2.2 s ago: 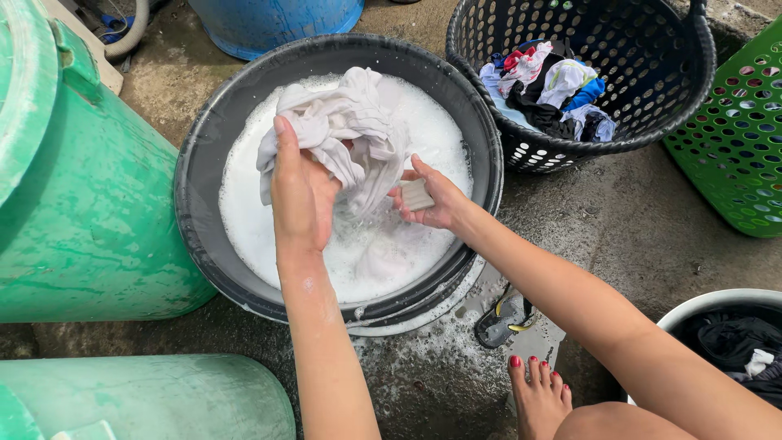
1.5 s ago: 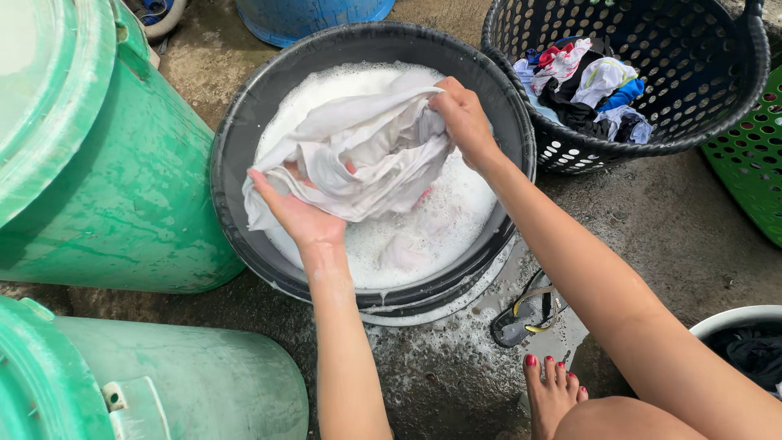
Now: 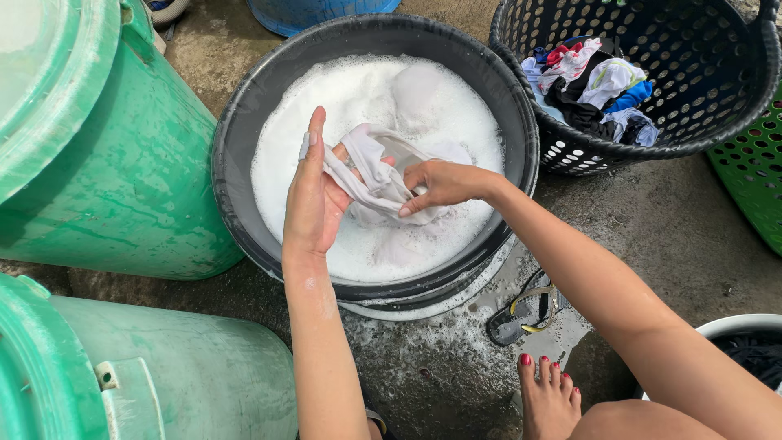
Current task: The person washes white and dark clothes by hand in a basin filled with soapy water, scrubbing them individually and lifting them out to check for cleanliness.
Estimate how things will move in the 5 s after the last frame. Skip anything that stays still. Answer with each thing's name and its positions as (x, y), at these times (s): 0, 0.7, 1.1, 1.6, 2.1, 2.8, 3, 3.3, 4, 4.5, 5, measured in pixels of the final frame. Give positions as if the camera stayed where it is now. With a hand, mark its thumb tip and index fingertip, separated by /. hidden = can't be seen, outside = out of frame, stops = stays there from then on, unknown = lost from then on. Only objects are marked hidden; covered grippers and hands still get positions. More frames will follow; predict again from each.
white garment: (381, 177) (439, 139) (438, 191) (437, 206) (446, 170) (370, 212) (394, 215) (400, 207) (395, 213) (368, 174) (414, 250)
white soap bar: hidden (501, 99) (371, 189) (439, 131) (515, 66) (425, 139) (423, 129) (420, 118) (416, 101) (409, 103) (409, 103)
left hand: (311, 142)/(322, 119) (428, 179)/(422, 167) (376, 178)/(399, 154) (402, 168)/(427, 156) (395, 193)/(402, 169) (323, 192)/(357, 162) (329, 194)/(349, 163) (332, 194)/(353, 169) (351, 189)/(367, 192) (330, 138)/(355, 124) (368, 188)/(384, 189)
right hand: (406, 209)/(401, 192) (451, 73)/(445, 72) (357, 193)/(369, 179) (387, 133)/(400, 146) (509, 42)/(509, 72) (403, 124)/(384, 121) (342, 217)/(339, 195) (350, 200)/(344, 176) (426, 90)/(423, 87) (403, 203)/(404, 187) (331, 213)/(355, 231)

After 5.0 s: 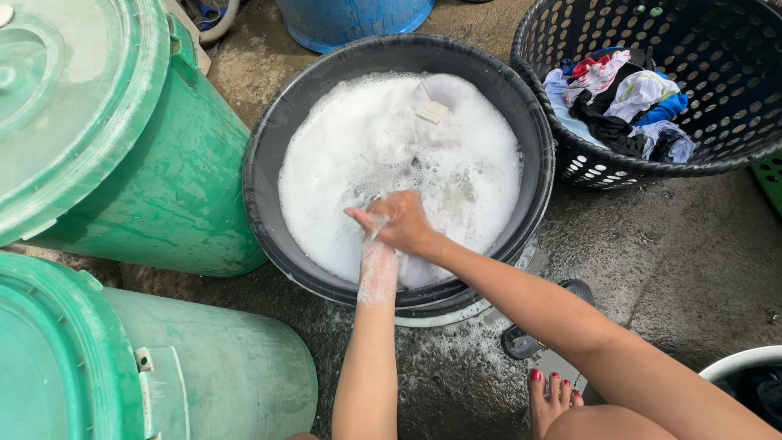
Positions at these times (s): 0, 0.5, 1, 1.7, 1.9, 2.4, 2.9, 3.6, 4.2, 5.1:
white garment: (428, 251) (413, 218) (437, 206) (437, 202) (414, 208) (407, 218) (407, 205) (376, 169) (423, 244) (401, 179)
left hand: (384, 191)/(401, 192) (353, 180)/(363, 183) (441, 209)/(427, 193) (432, 220)/(425, 218) (380, 173)/(391, 178) (386, 187)/(401, 185) (414, 199)/(408, 199) (270, 150)/(328, 123) (368, 194)/(394, 185) (262, 168)/(352, 147)
right hand: (348, 213)/(370, 231) (429, 133)/(451, 165) (449, 158)/(446, 166) (457, 125)/(474, 147) (440, 190)/(450, 178) (357, 161)/(384, 184) (355, 136)/(383, 145) (445, 169)/(436, 160) (366, 188)/(388, 201) (490, 116)/(477, 125)

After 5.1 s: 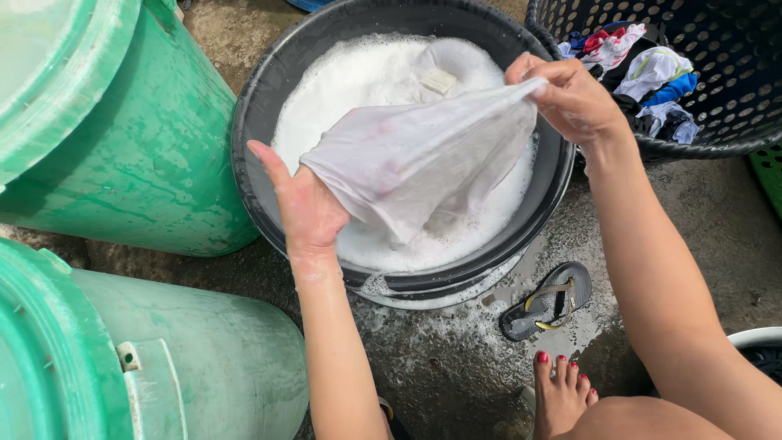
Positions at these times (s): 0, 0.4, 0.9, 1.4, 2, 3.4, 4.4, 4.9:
white garment: (422, 159) (425, 191) (450, 188) (410, 144) (395, 191) (337, 153) (428, 188) (423, 168)
left hand: (266, 140)/(365, 121) (374, 161)/(403, 154) (392, 161)/(395, 149) (324, 139)/(369, 129) (346, 162)/(387, 153) (142, 129)/(217, 39) (394, 157)/(411, 155) (461, 191)/(433, 165)
right hand: (526, 91)/(505, 101) (377, 140)/(412, 166) (365, 185)/(397, 206) (465, 29)/(474, 21) (390, 159)/(389, 178) (458, 148)/(455, 158) (411, 129)/(426, 152) (436, 162)/(414, 139)

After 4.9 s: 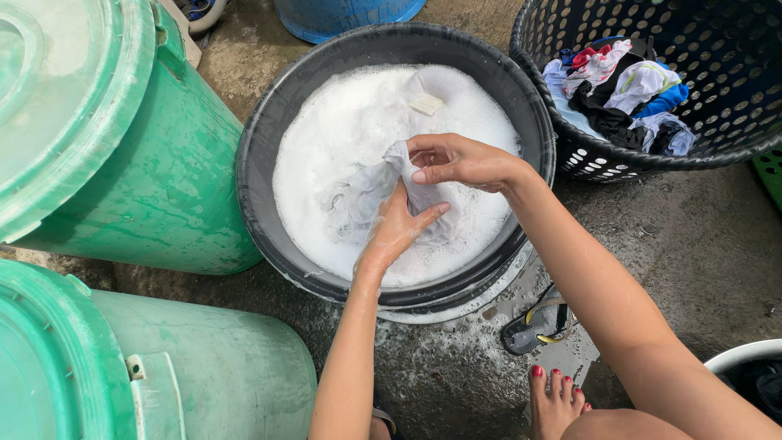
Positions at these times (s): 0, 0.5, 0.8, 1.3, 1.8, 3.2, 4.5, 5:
white garment: (409, 183) (428, 179) (422, 237) (423, 220) (420, 214) (376, 184) (379, 156) (350, 183)
left hand: (446, 204)/(422, 180) (345, 154)/(365, 168) (392, 190)/(406, 195) (376, 162)/(405, 173) (367, 180)/(393, 185) (265, 142)/(325, 148) (258, 162)/(273, 173) (251, 155)/(303, 136)
right hand: (418, 179)/(400, 157) (490, 105)/(459, 114) (368, 178)/(399, 199) (396, 194)/(410, 189) (440, 126)/(426, 156) (460, 157)/(457, 155) (468, 14)/(466, 34) (426, 173)/(434, 177)

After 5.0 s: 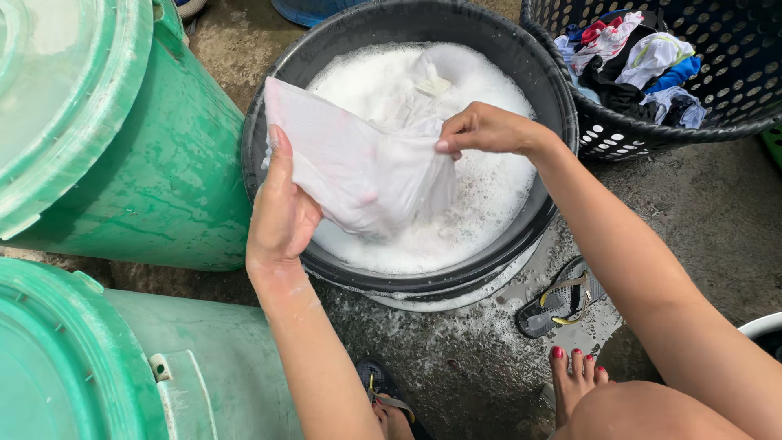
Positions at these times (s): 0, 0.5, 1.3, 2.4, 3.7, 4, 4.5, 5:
white garment: (367, 165) (414, 162) (422, 175) (451, 130) (453, 214) (460, 181) (443, 168) (442, 175)
white soap bar: (431, 86) (431, 86) (431, 86) (431, 86) (431, 86) (431, 86) (441, 84) (509, 68)
left hand: (269, 131)/(319, 113) (302, 145)/(383, 137) (379, 164)/(402, 156) (304, 119)/(314, 139) (405, 155)/(394, 163) (393, 150)/(407, 134) (375, 128)/(378, 140) (406, 145)/(411, 145)
right hand: (442, 154)/(448, 159) (457, 121)/(469, 121) (365, 193)/(396, 208) (603, 47)/(550, 40) (459, 166)/(462, 167) (378, 189)/(402, 197) (451, 94)/(455, 79) (483, 79)/(488, 66)

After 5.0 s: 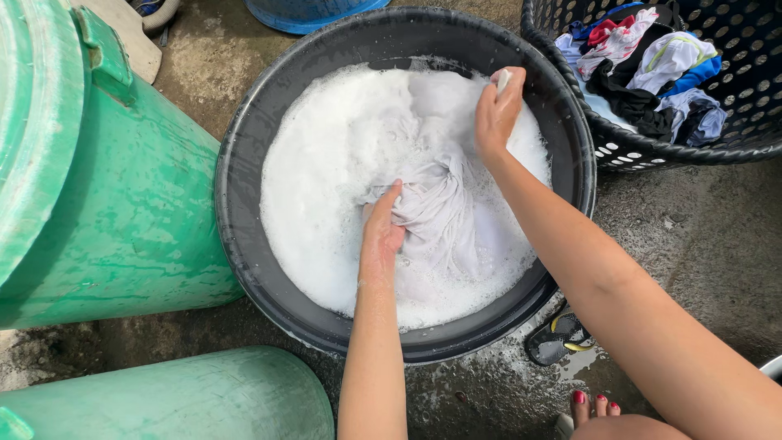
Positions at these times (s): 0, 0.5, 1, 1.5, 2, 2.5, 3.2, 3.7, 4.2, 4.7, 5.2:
white garment: (434, 208) (454, 228) (427, 255) (409, 232) (398, 215) (429, 230) (399, 211) (418, 243) (406, 231) (424, 274) (418, 290)
left hand: (392, 178)/(398, 175) (385, 201)/(400, 191) (393, 200)/(405, 194) (371, 203)/(393, 187) (377, 203)/(401, 186) (387, 198)/(402, 193) (294, 178)/(340, 138) (372, 200)/(389, 193) (352, 217)/(338, 230) (392, 214)/(405, 208) (395, 235)/(414, 221)
right hand: (474, 97)/(478, 82) (391, 193)/(396, 193) (377, 216)/(382, 208) (397, 199)/(400, 197) (379, 226)/(380, 216) (401, 191)/(394, 189) (464, 166)/(445, 171) (394, 220)/(400, 208) (467, 157)/(460, 167) (416, 227)/(409, 214) (403, 228)/(391, 218)

